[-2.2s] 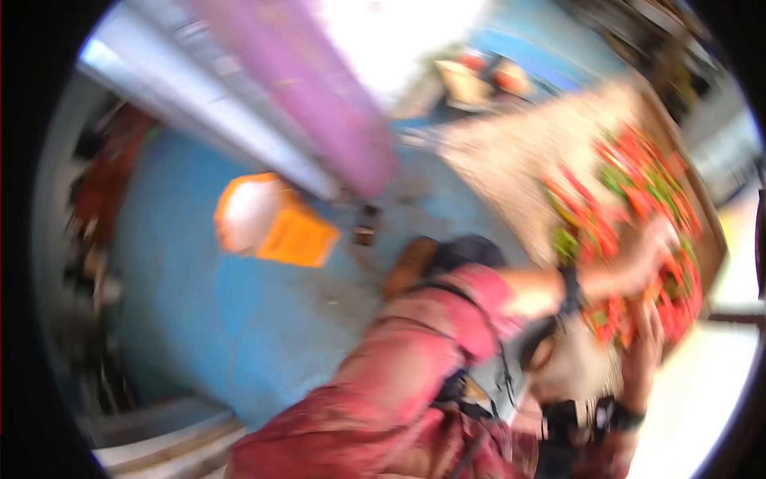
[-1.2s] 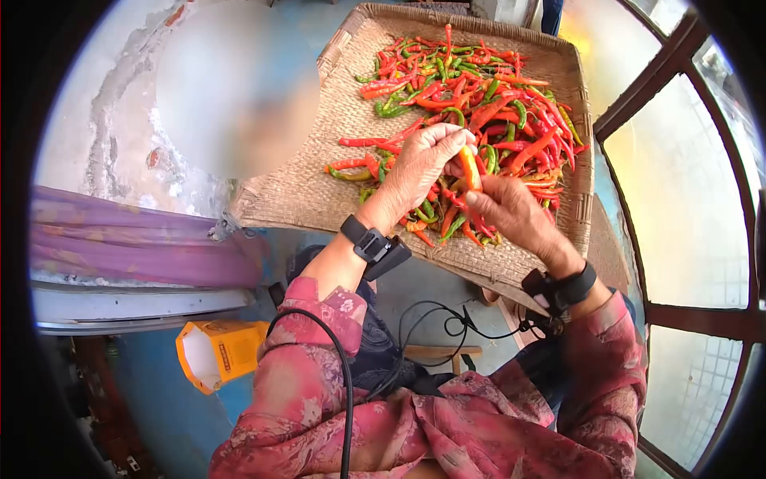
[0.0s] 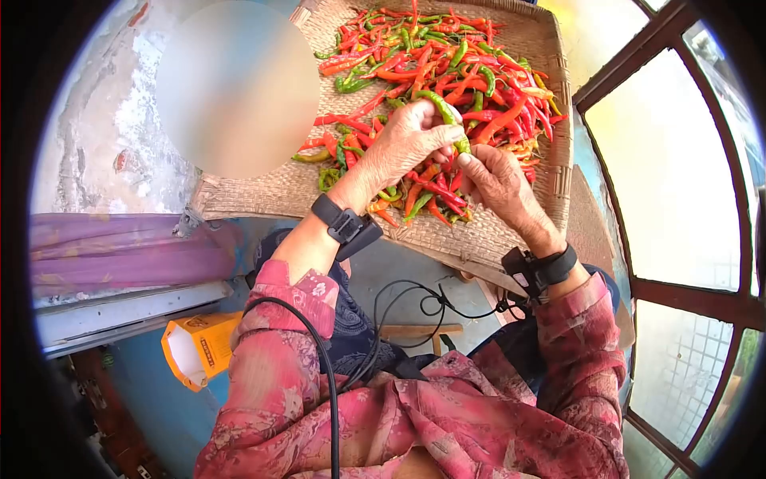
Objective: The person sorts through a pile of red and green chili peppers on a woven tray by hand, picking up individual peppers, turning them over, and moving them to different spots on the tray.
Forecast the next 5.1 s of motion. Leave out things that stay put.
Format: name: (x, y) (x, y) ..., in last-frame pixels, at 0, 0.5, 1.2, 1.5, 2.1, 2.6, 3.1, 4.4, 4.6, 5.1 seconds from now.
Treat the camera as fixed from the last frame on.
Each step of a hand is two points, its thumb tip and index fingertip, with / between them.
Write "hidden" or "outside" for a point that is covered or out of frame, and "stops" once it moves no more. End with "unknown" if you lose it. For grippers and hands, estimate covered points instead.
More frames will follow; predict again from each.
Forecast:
curved green chili: (446, 116) (456, 131) hidden hidden hidden hidden hidden hidden hidden hidden
thick orange-red chili: hidden hidden (431, 117) (449, 141) hidden hidden hidden hidden hidden hidden
red chili: hidden hidden hidden hidden (375, 101) (460, 109) (499, 30) hidden hidden hidden
left hand: (461, 130)/(460, 123) (438, 118)/(429, 108) (443, 122)/(439, 126) (440, 107)/(434, 132) (359, 118)/(356, 112) (435, 126)/(435, 112) (354, 116)/(363, 109) (346, 107)/(358, 87) (353, 124)/(354, 112) (421, 135)/(423, 124)
right hand: (458, 158)/(460, 175) (464, 145)/(463, 155) (457, 156)/(463, 144) (460, 168)/(469, 178) (458, 168)/(452, 164) (464, 138)/(455, 131) (501, 100)/(484, 93) (487, 101)/(477, 115) (469, 120)/(470, 144) (439, 141)/(445, 128)

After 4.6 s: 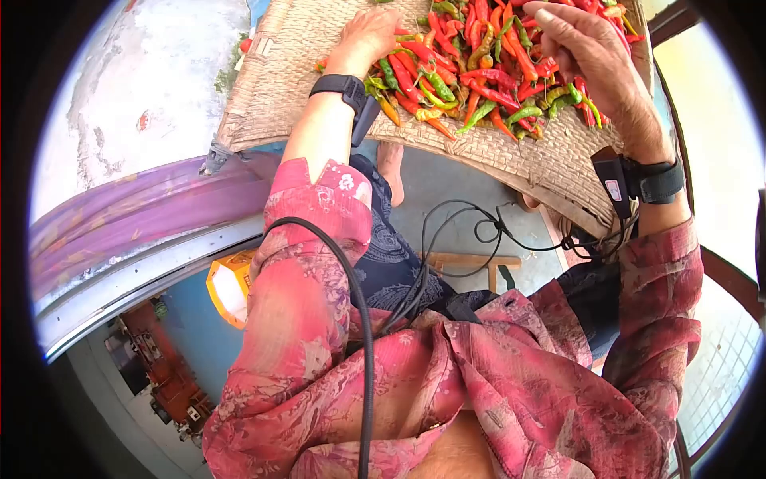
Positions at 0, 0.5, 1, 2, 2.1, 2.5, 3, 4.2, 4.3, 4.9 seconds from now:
slender orange chili: hidden hidden hidden (403, 15) (387, 16) (484, 64) hidden hidden hidden hidden
slender orange-red chili: hidden hidden hidden outside outside (495, 17) outside hidden hidden hidden
olive green chili: hidden hidden hidden hidden hidden hidden hidden (435, 16) (472, 24) outside
left hand: (395, 32)/(395, 20) (476, 27)/(478, 13) (384, 7)/(379, 0) outside outside (473, 7)/outside outside outside (464, 6)/(468, 6) (428, 41)/(414, 35)
right hand: (537, 4)/(541, 35) (501, 28)/(506, 19) outside/(545, 8) (504, 50)/(501, 55) (498, 51)/(493, 51) (491, 59)/(497, 64) outside/(522, 11) (489, 42)/(482, 21) (480, 46)/(477, 36) (531, 6)/(513, 18)

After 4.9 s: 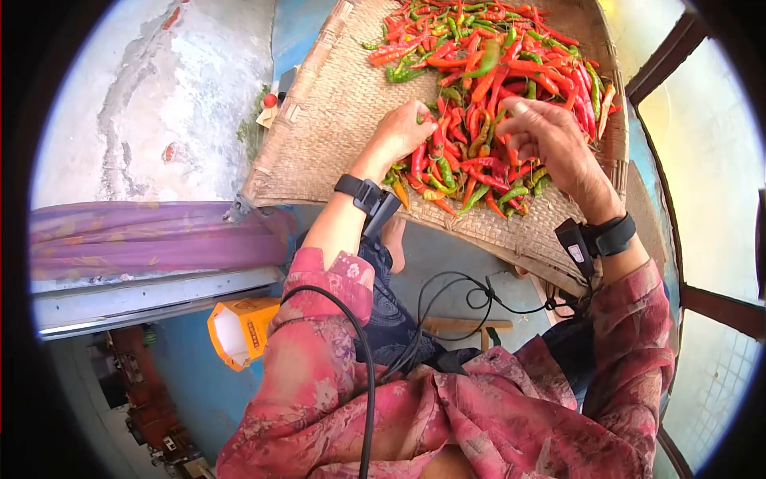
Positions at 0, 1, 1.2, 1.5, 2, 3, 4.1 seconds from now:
dark green chili: hidden (511, 87) (556, 62) (553, 59) (553, 59) hidden hidden
long bright red chili: hidden (440, 108) (447, 101) (465, 120) hidden hidden hidden
left hand: (435, 126)/(422, 119) (436, 69)/(433, 54) (418, 60)/(421, 50) (440, 72)/(444, 66) (484, 130)/(482, 123) (474, 127)/(475, 116) (431, 100)/(419, 85)
right hand: (518, 103)/(505, 111) (508, 114)/(514, 126) (543, 79)/(530, 78) (484, 148)/(503, 166) (511, 132)/(503, 105) (512, 111)/(513, 114) (510, 107)/(507, 114)

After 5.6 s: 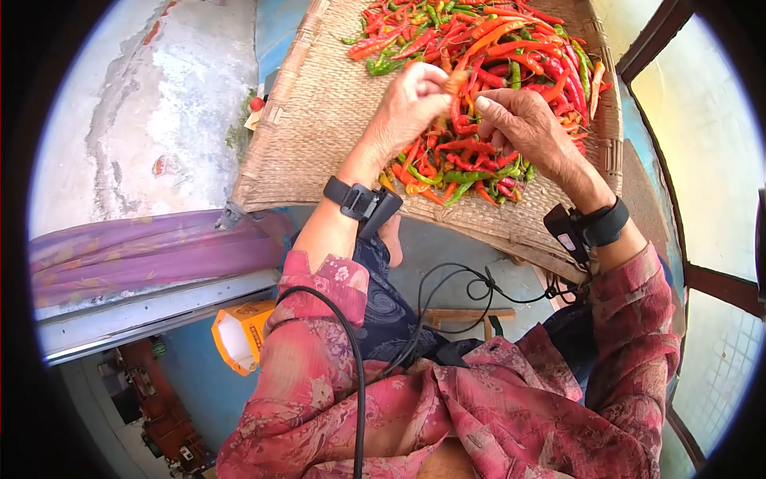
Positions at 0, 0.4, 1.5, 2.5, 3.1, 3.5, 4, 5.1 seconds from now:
mottled orange-green chili: (456, 83) (516, 44) (497, 34) (497, 34) hidden hidden hidden hidden
light green chili: (416, 74) (416, 74) (528, 32) hidden hidden hidden hidden hidden
plump olive green chili: hidden hidden hidden (464, 94) (520, 24) (551, 44) stops
bent bright green chili: hidden hidden hidden hidden hidden (418, 129) (497, 51) (507, 40)
left hand: (451, 98)/(447, 81) (389, 90)/(385, 89) (428, 88)/(424, 88) (458, 100)/(461, 106) (392, 100)/(385, 97) (418, 110)/(413, 106) (413, 96)/(407, 86) (448, 92)/(453, 85)
right hand: (475, 107)/(475, 122) (554, 39)/(535, 44) (524, 48)/(515, 78) (521, 51)/(516, 62) (521, 57)/(515, 54) (505, 84)/(501, 73) (493, 81)/(489, 83) (497, 70)/(506, 98)

